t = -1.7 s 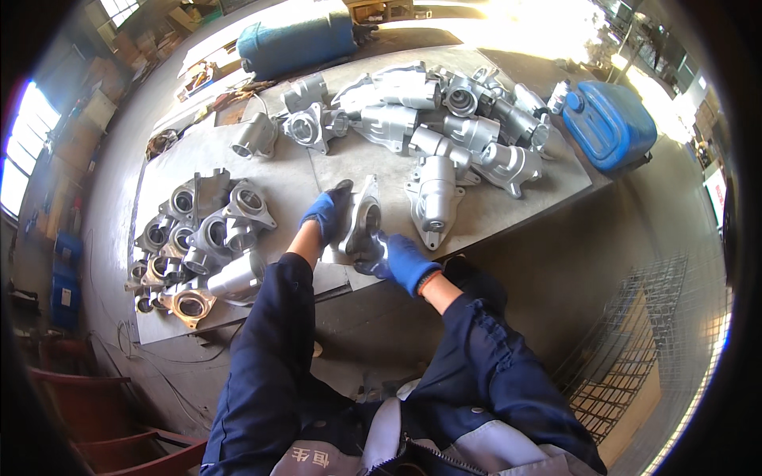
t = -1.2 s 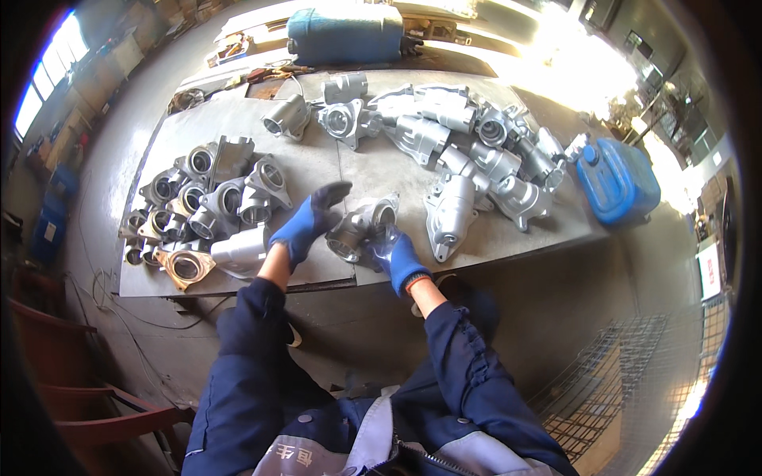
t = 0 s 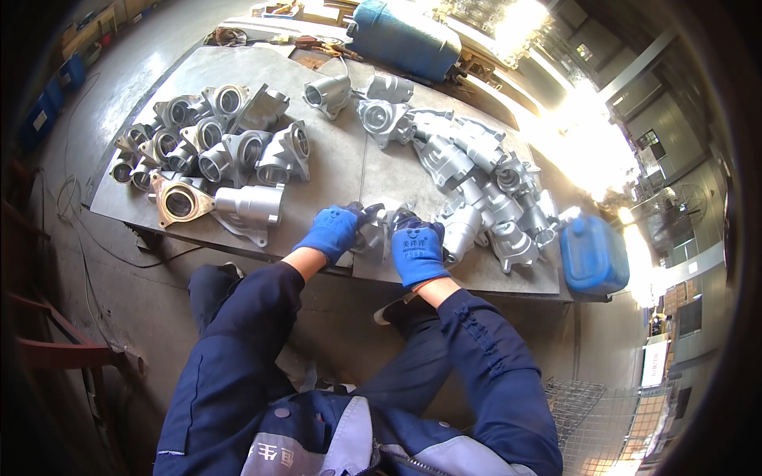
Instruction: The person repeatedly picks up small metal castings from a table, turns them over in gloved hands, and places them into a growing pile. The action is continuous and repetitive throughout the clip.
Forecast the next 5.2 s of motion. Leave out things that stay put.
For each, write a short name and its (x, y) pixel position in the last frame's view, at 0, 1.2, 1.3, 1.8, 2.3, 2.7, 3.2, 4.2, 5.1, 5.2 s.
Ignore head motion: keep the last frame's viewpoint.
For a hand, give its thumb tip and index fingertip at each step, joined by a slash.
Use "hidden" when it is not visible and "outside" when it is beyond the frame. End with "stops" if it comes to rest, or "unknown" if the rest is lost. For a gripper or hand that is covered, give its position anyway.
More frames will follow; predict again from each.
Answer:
silver flanged metal casting: (380, 228) (381, 223) (386, 218) (328, 163) (334, 165) stops
silver flanged metal casting: (461, 230) (461, 230) (461, 230) (461, 230) (464, 230) (453, 232) (407, 225) (388, 247) stops
small hand deburring tool: hidden hidden (398, 278) (393, 326) (432, 321) (442, 311) (476, 317) (391, 276) (400, 263) (403, 259)
left hand: (360, 235)/(380, 205) (354, 231)/(372, 202) (362, 238)/(369, 200) (328, 181)/(314, 154) (463, 260)/(460, 215) (434, 252)/(457, 213) (392, 242)/(413, 194) (375, 258)/(405, 230) stops
right hand: (403, 228)/(405, 224) (391, 264)/(392, 265) (396, 276)/(400, 279) (387, 320)/(381, 321) (448, 302)/(433, 304) (448, 301)/(431, 301) (484, 298)/(463, 298) (391, 288)/(389, 288) (405, 274)/(402, 275) (398, 282)/(396, 282)

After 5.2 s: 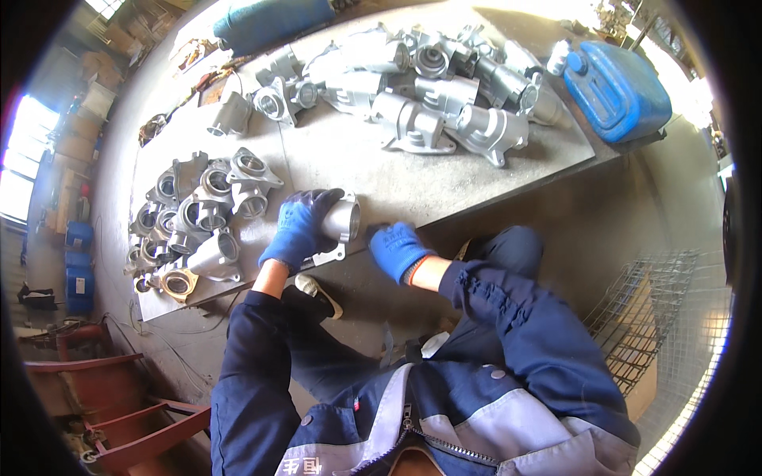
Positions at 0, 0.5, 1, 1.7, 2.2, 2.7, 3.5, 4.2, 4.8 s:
silver flanged metal casting: (336, 223) (341, 214) (339, 211) (343, 213) (343, 213) (350, 201) (363, 197) (344, 189) (352, 183)
small hand deburring tool: (373, 216) (367, 187) (368, 221) (371, 212) (376, 215) (378, 190) (393, 190) (377, 198) (376, 160)
left hand: (333, 239)/(340, 197) (338, 230)/(340, 187) (337, 229)/(338, 187) (338, 230)/(340, 188) (341, 228)/(347, 186) (336, 206)/(338, 179) (341, 197)/(342, 181) (336, 188)/(332, 162) (349, 199)/(339, 160)
right hand: (376, 243)/(379, 242) (375, 189)/(378, 188) (376, 223)/(377, 222) (374, 222)/(375, 214) (358, 224)/(365, 217) (356, 175)/(357, 186) (395, 191)/(397, 192) (362, 193)/(365, 203) (382, 159)/(381, 161)

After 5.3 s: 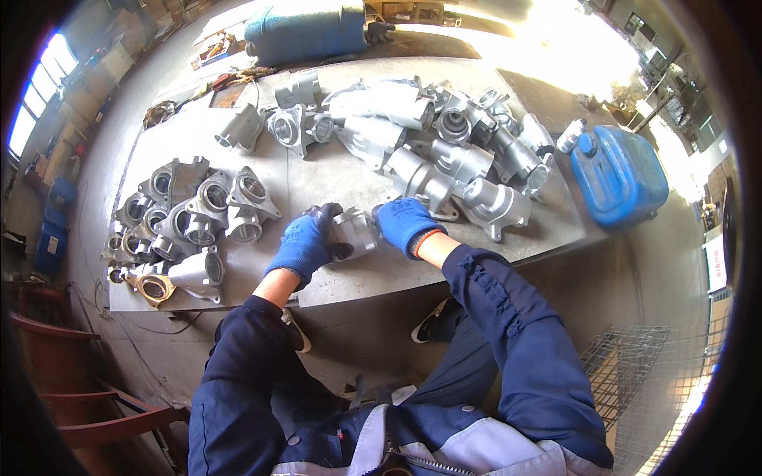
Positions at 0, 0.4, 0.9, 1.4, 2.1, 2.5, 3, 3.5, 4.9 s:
silver flanged metal casting: (351, 232) (350, 236) (341, 220) (377, 256) (377, 259) (379, 256) (378, 254) (376, 244) (364, 252)
small hand deburring tool: (376, 218) (383, 238) (418, 327) (431, 324) hidden hidden (414, 252) (389, 214) hidden
left hand: (344, 250)/(337, 210) (342, 250)/(337, 212) (344, 228)/(337, 204) (390, 281)/(399, 251) (358, 294)/(344, 253) (361, 297)/(346, 257) (362, 288)/(343, 250) (368, 282)/(340, 251) (379, 206)/(376, 207)
right hand: (384, 219)/(385, 220) (388, 242)/(389, 241) (406, 302)/(398, 303) (424, 307)/(420, 305) (403, 281)/(405, 275) (363, 304)/(368, 308) (415, 259)/(415, 256) (392, 223)/(393, 219) (369, 280)/(372, 283)

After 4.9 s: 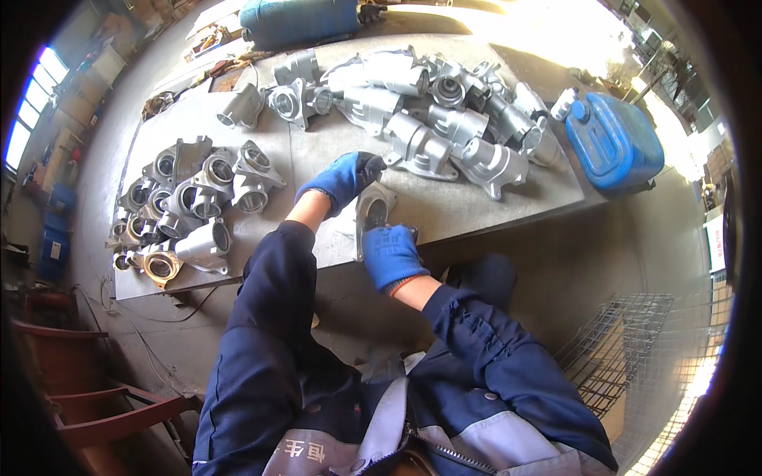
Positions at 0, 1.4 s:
left hand: (380, 166)/(376, 170) (343, 181)/(342, 164)
right hand: (373, 241)/(376, 244) (383, 180)/(369, 191)

